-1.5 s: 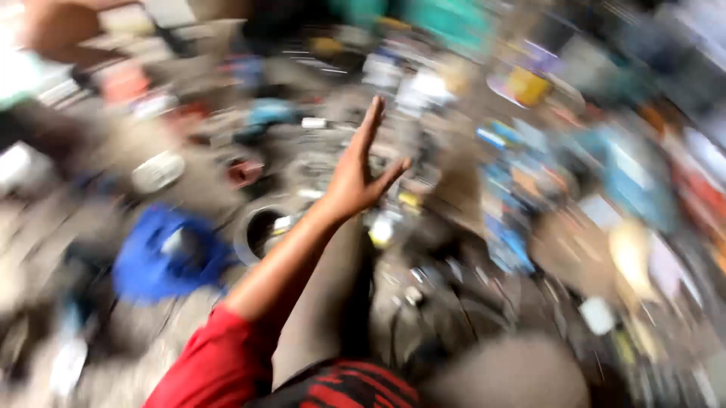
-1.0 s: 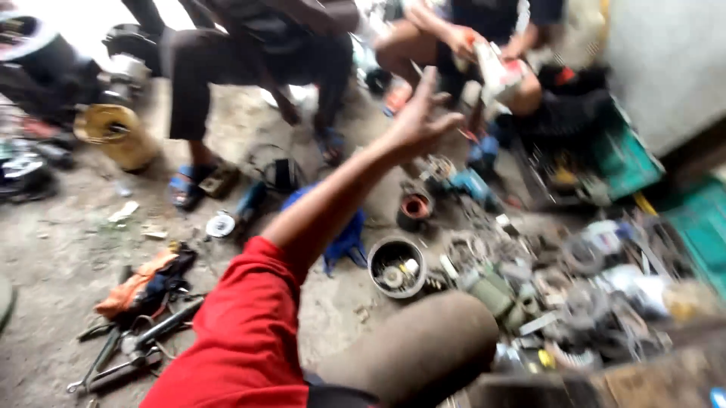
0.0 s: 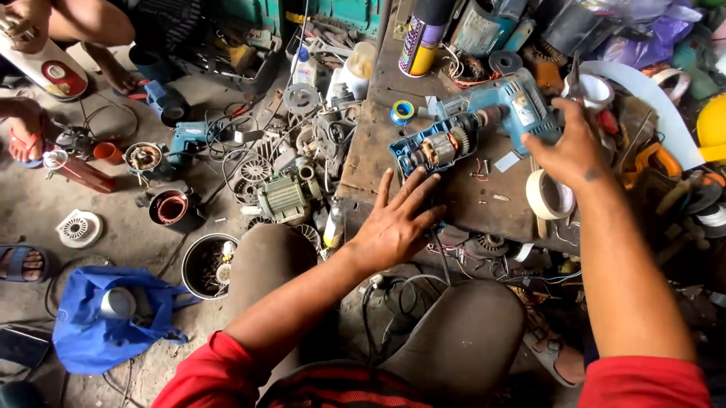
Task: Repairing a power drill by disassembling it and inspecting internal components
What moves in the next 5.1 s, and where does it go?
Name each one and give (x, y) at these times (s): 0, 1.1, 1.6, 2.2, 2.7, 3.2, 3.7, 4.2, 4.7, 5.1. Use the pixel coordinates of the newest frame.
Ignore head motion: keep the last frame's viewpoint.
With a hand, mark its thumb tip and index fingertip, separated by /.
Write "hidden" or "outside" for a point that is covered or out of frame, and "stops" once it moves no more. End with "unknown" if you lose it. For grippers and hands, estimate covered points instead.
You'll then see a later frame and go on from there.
blue drill housing cover: (516, 108) (550, 91) (553, 89) (561, 129) (559, 134) (559, 134) (559, 134) (559, 134) (559, 134) (533, 124)
opened drill body with exposed motor: (437, 147) (420, 144) (423, 144) (419, 146) (424, 152) stops
left hand: (430, 235)/(445, 207) (348, 205)/(363, 154) (394, 195)/(399, 165) (369, 197)/(370, 195) (397, 173)/(396, 176) (411, 181)/(403, 181) (411, 181)/(400, 187) (413, 184)/(396, 187) (411, 185)/(392, 187) (399, 192)/(377, 173)
right hand: (528, 138)/(553, 103) (557, 142)/(601, 94) (567, 139)/(609, 87) (573, 169)/(601, 138) (425, 181)/(413, 162) (413, 195)/(405, 187) (421, 188)/(417, 193) (420, 184)/(418, 196) (464, 170)/(461, 169) (536, 153)/(563, 112)

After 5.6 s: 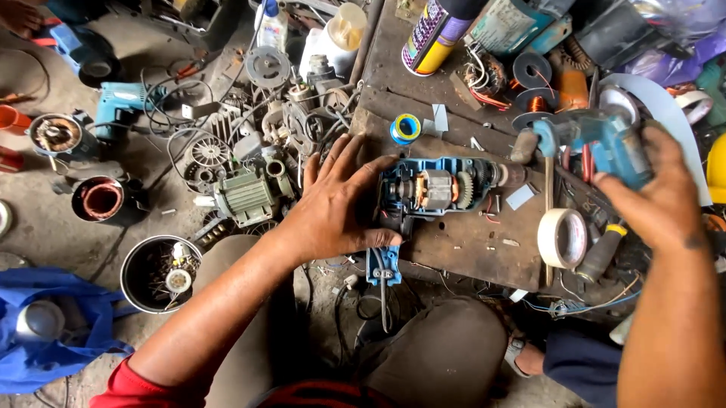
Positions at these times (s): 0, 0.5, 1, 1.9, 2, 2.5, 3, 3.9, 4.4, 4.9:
blue drill housing cover: (599, 142) (435, 186) (410, 197) (384, 206) (383, 205) (381, 206) (377, 207) (375, 198) (373, 205) (394, 197)
opened drill body with exposed motor: (425, 193) (388, 201) (405, 205) (382, 214) (380, 211) (377, 211) (377, 214) (375, 204) (373, 211) (345, 222)
left hand: (397, 244)/(395, 159) (386, 241)/(382, 164) (364, 263)/(360, 271) (371, 283)/(375, 288) (370, 293)/(379, 279) (357, 294)/(373, 281) (356, 270)/(368, 285) (363, 261)/(368, 287) (373, 269)/(378, 281) (335, 280)/(380, 270)
right hand: (601, 177)/(645, 131) (471, 212)/(445, 133) (447, 214)/(427, 147) (407, 221)/(396, 155) (411, 221)/(403, 155) (425, 231)/(399, 151) (412, 229)/(387, 156) (404, 223)/(383, 150) (404, 224)/(380, 151) (417, 218)/(391, 145)

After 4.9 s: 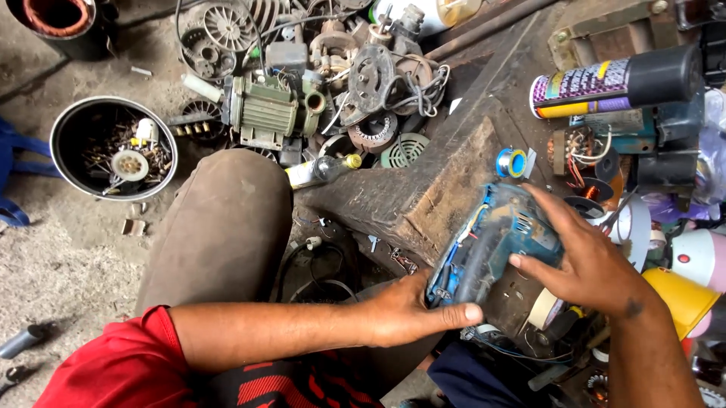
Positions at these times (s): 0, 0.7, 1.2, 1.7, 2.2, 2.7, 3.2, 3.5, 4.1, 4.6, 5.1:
blue drill housing cover: (507, 235) (485, 228) (479, 226) (508, 228) (498, 237) (512, 237) (502, 238) (488, 233) (461, 225) (450, 211) (458, 218)
opened drill body with exposed motor: (471, 244) (436, 232) (470, 230) (500, 233) (490, 242) (505, 242) (493, 243) (479, 237) (452, 228) (440, 212) (448, 219)
left hand: (474, 312)/(467, 297) (432, 286)/(438, 286) (456, 284)/(444, 298) (455, 284)/(439, 283) (455, 306)/(432, 251) (469, 297)/(494, 269) (506, 235)/(500, 180) (508, 227)/(487, 184) (442, 273)/(433, 286) (442, 271)/(428, 281) (416, 249)/(438, 280)
right hand: (519, 264)/(531, 185) (498, 257)/(502, 184) (493, 254)/(510, 179) (516, 270)/(551, 199) (505, 265)/(535, 205) (513, 267)/(544, 201) (487, 279)/(539, 206) (511, 257)/(536, 198) (489, 156)/(478, 176) (480, 157)/(466, 169) (463, 261)/(476, 162)

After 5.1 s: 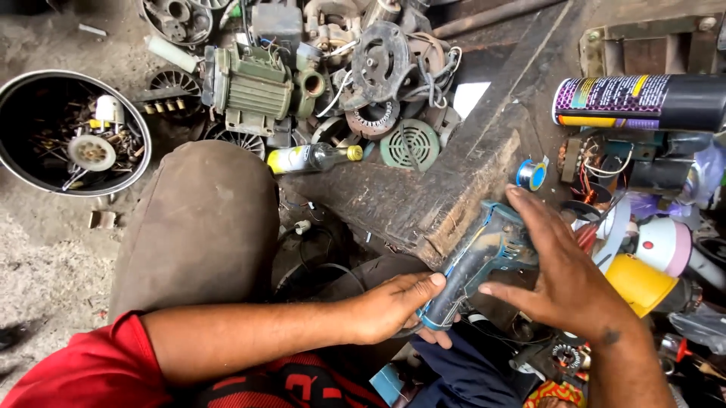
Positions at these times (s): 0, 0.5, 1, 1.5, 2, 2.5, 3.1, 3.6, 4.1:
blue drill housing cover: (485, 249) (488, 250) (502, 247) (500, 250) (492, 248) (497, 241) (501, 252) (476, 253) (487, 258)
opened drill body with exposed motor: (474, 249) (478, 251) (493, 250) (480, 254) (477, 254) (477, 243) (498, 268) (495, 290) (469, 281)
left hand: (441, 280)/(457, 307) (440, 278)/(448, 305) (461, 304)/(484, 252) (448, 302)/(493, 238) (457, 284)/(461, 246) (470, 293)/(467, 240) (479, 323)/(464, 267) (475, 349)/(466, 277) (465, 333)/(440, 319)
right hand: (488, 293)/(511, 195) (510, 284)/(528, 208) (513, 279)/(531, 207) (510, 281)/(533, 213) (506, 283)/(526, 208) (502, 275)/(521, 205) (516, 293)/(532, 210) (525, 214)/(513, 220) (496, 213)/(492, 222)

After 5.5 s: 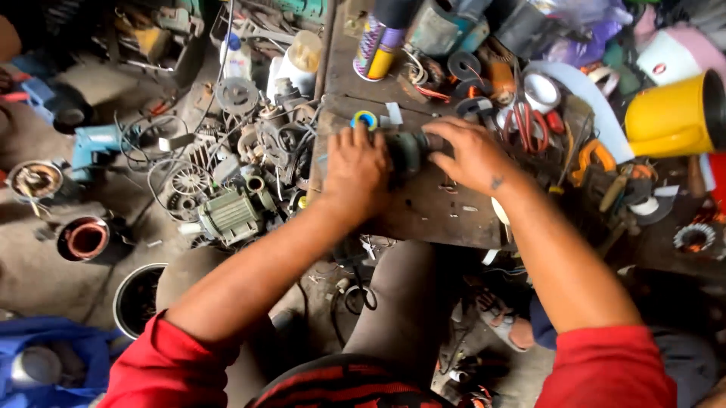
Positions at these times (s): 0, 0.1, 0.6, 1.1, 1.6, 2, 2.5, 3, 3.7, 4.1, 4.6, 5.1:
blue drill housing cover: (380, 159) (373, 161) (375, 157) (434, 165) (531, 158) (514, 158) stops
opened drill body with exposed motor: (395, 156) (395, 158) (401, 157) (362, 243) (359, 173) (370, 173) (341, 181) (334, 178) (334, 176) (334, 173) stops
long screwdriver with gray and yellow handle: (556, 189) (556, 189) (556, 189) (556, 189) (556, 189) (556, 189) (555, 192) (554, 196) (443, 161) (441, 172) (453, 241) (437, 234)
left hand: (385, 160)/(379, 139) (399, 195)/(378, 139) (411, 190)/(400, 133) (475, 167)/(475, 77) (323, 191)/(321, 173) (331, 205)/(325, 173) (313, 218)/(300, 174) (305, 219)/(302, 191) (309, 216)/(305, 188) (308, 212)/(305, 186) (309, 208)/(305, 192) (313, 208)/(307, 192)
right hand: (433, 157)/(424, 128) (433, 153)/(423, 128) (434, 154)/(427, 134) (466, 179)/(491, 71) (530, 186)/(556, 140) (567, 219)/(550, 205) (619, 220)/(645, 247) (556, 212)/(535, 189) (396, 129)/(381, 169) (395, 140)/(379, 178) (412, 200)/(386, 227) (399, 194)/(383, 223)

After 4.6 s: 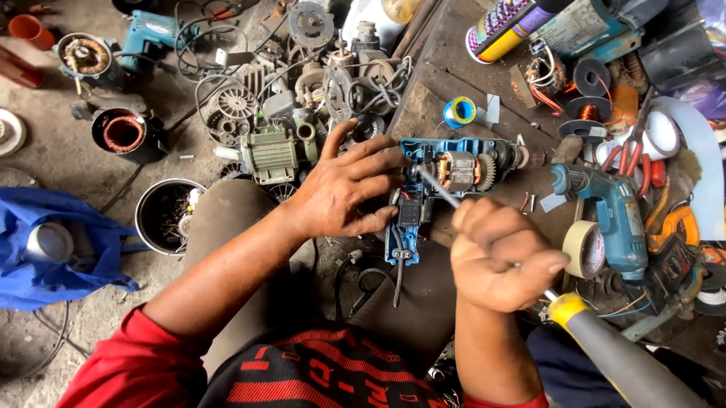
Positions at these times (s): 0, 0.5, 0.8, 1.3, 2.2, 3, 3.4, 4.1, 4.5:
long screwdriver with gray and yellow handle: (565, 308) (545, 292) (535, 293) (550, 289) (552, 324) (567, 279) (556, 243) (536, 252) (625, 258)
left hand: (402, 208)/(400, 187) (403, 208)/(401, 187) (404, 206)/(403, 185) (405, 208)/(407, 184) (404, 220)/(403, 177) (400, 214)/(402, 179) (397, 224)/(402, 181) (395, 224)/(400, 180) (395, 225)/(408, 174)
right hand: (553, 258)/(494, 267) (540, 246)/(490, 260) (526, 243)/(485, 260) (549, 244)/(497, 260) (552, 274)/(498, 287) (524, 215)/(495, 256) (502, 193)/(482, 243) (477, 201)/(466, 248) (588, 200)/(536, 243)

